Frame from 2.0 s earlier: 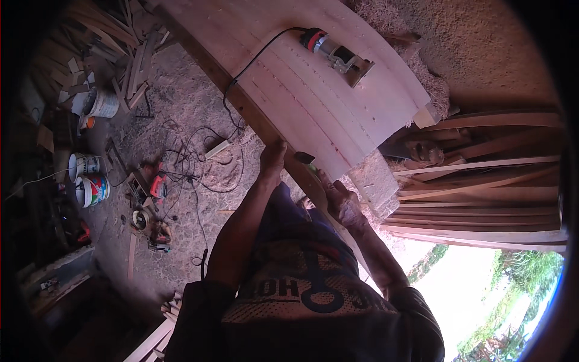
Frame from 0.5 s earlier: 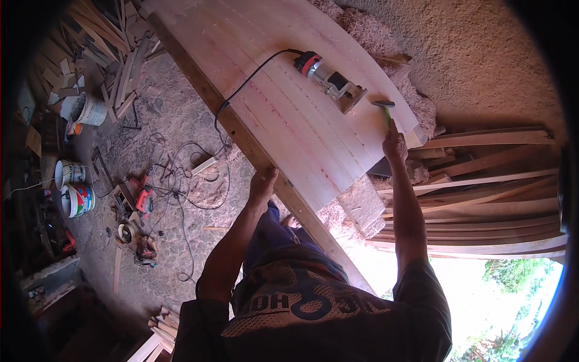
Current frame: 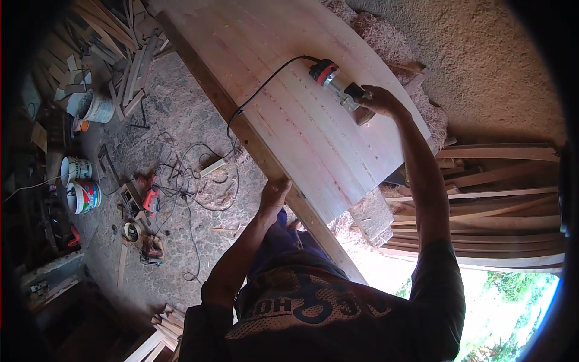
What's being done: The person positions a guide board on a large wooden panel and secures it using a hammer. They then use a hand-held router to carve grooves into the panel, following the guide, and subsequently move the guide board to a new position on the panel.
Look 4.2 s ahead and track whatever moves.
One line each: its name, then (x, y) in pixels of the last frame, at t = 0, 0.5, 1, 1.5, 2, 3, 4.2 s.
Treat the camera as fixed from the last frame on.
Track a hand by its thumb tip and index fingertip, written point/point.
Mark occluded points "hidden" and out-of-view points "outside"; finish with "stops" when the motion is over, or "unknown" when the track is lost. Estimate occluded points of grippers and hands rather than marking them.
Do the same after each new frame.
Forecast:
corded red, black and silver hand-held router: (342, 89) (342, 91) (328, 134) (370, 191) (362, 207) (354, 222) (345, 201)
left hand: (291, 180)/(285, 173) (275, 157)/(254, 142) (333, 132)/(303, 100) (375, 204)/(372, 164) (334, 191)/(325, 167) (275, 162)/(276, 160) (278, 164)/(278, 163)
right hand: (358, 103)/(363, 88) (350, 114)/(346, 104) (330, 169)/(334, 131) (347, 207)/(352, 182) (343, 232)/(345, 211) (350, 229)/(341, 209) (345, 191)/(330, 190)

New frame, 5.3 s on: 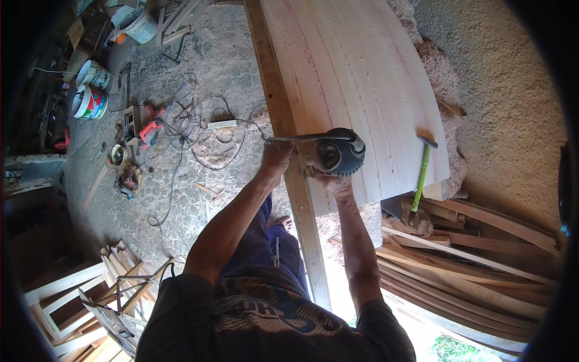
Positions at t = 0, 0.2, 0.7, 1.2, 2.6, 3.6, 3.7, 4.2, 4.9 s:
corded red, black and silver hand-held router: (331, 154) (329, 143) (325, 120) (319, 92) (310, 69) (299, 33) (297, 29) (294, 16) (294, 2)
left hand: (293, 137)/(295, 140) (292, 138)/(294, 143) (294, 143)/(294, 148) (296, 146)/(293, 150) (269, 37)/(271, 39) (269, 35)/(270, 40) (269, 36)/(269, 40) (268, 40)/(271, 44) (274, 39)/(271, 46)
right hand: (308, 170)/(316, 143) (308, 158)/(313, 135) (302, 136)/(310, 113) (296, 117)/(303, 92) (287, 85)/(296, 63) (277, 48)/(286, 33) (277, 45)/(285, 29) (275, 33)/(283, 17) (273, 18)/(283, 6)

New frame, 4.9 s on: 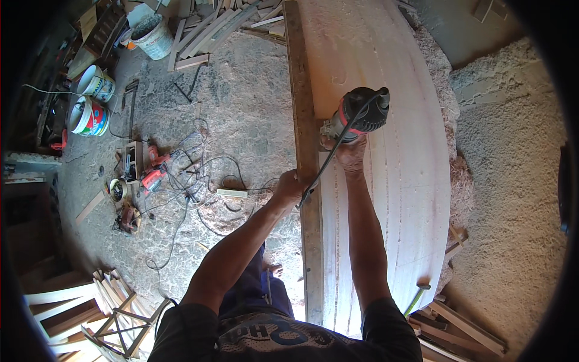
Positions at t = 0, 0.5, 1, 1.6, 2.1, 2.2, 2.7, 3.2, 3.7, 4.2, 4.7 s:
corded red, black and silver hand-held router: (353, 119) (354, 102) (358, 96) (355, 93) (363, 126) (364, 128) (359, 100) (360, 96) (353, 95) (364, 135) (355, 105)
left hand: (319, 178)/(314, 183) (320, 187)/(314, 184) (322, 196)/(315, 189) (321, 193)/(313, 188) stops
right hand: (323, 139)/(338, 120) (324, 119)/(339, 100) (326, 111)/(340, 93) (325, 110)/(337, 92) (340, 132)/(345, 117) (346, 132)/(346, 118) (327, 114)/(339, 92) (326, 111)/(338, 90) (323, 109)/(335, 88) (349, 139)/(347, 125) (323, 117)/(338, 95)

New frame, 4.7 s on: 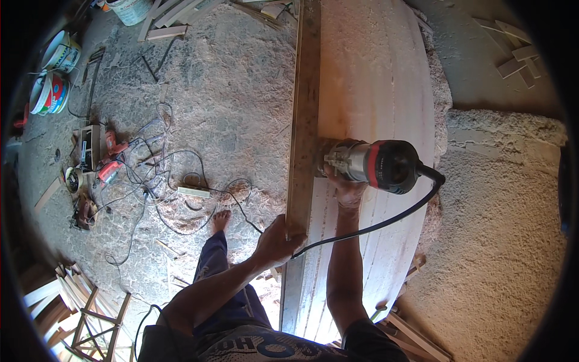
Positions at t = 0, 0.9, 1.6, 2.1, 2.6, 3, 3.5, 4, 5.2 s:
corded red, black and silver hand-held router: (367, 164) (367, 138) (361, 164) (340, 232) (323, 304) (320, 292) (325, 290) (315, 317) outside
left hand: (303, 237)/(293, 224) (304, 234)/(293, 223) (301, 230)/(294, 223) (297, 222)/(295, 217) (301, 214)/(294, 203) (273, 214)/(259, 200) (284, 320)/(281, 308) (282, 314)/(280, 302) outside
right hand: (327, 170)/(350, 143) (330, 145)/(349, 127) (324, 175)/(344, 153) (348, 241)/(333, 219) (338, 299)/(328, 281) (302, 305)/(311, 285) (301, 304)/(315, 292) (292, 325)/(304, 317) (302, 361)/(317, 353)

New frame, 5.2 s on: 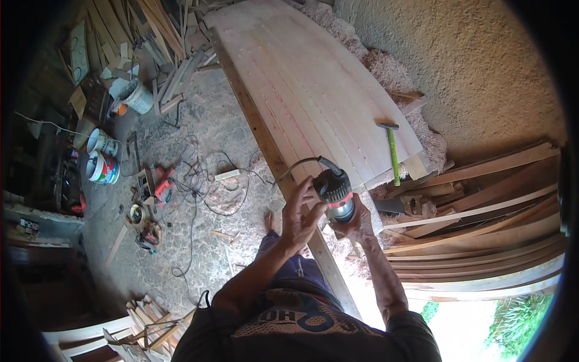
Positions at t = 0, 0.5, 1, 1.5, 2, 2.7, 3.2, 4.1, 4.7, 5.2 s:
corded red, black and silver hand-held router: (337, 199) (334, 169) (335, 124) (340, 126) (334, 117) stops
long wooden guide board: (270, 150) (270, 150) (270, 150) (270, 150) (260, 131) (261, 132) (262, 136) (258, 132) (253, 149) (268, 169)
left hand: (323, 203)/(309, 179) (317, 160)/(310, 144) (261, 129)/(257, 121) (257, 122)/(246, 115) (260, 107)/(249, 106) (263, 108)/(246, 108) (264, 109)/(244, 110) (257, 103)/(247, 102) (252, 110)/(251, 113) (259, 147)/(264, 152)
right hand: (333, 223)/(342, 199) (333, 201)/(347, 175) (339, 146)/(343, 135) (346, 144)/(347, 131) (303, 212)/(325, 198) (301, 230)/(311, 207) (305, 225)/(324, 212) (298, 225)/(306, 221) (288, 238)/(298, 237) (308, 252)/(315, 253)

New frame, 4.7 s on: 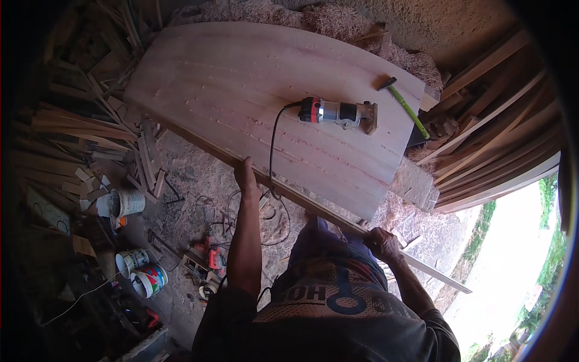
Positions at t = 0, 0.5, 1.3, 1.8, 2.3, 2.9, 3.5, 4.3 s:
long wooden guide board: (276, 186) (305, 197) (402, 250) (484, 273) (538, 232) (551, 211) (549, 184) (540, 155)
left hand: (249, 156)/(248, 156) (281, 181)/(285, 178) (255, 182)/(253, 183) (264, 177)/(262, 177) (285, 196)/(270, 197) (323, 191)/(308, 182) (303, 230)/(290, 221) (222, 304)/(221, 305)
right hand: (365, 242)/(371, 236) (387, 241)/(392, 238) (452, 284)/(458, 281) (499, 288)/(502, 289) (541, 230)/(540, 229) (531, 195)/(533, 193) (536, 168)/(538, 171) (540, 126)/(543, 129)

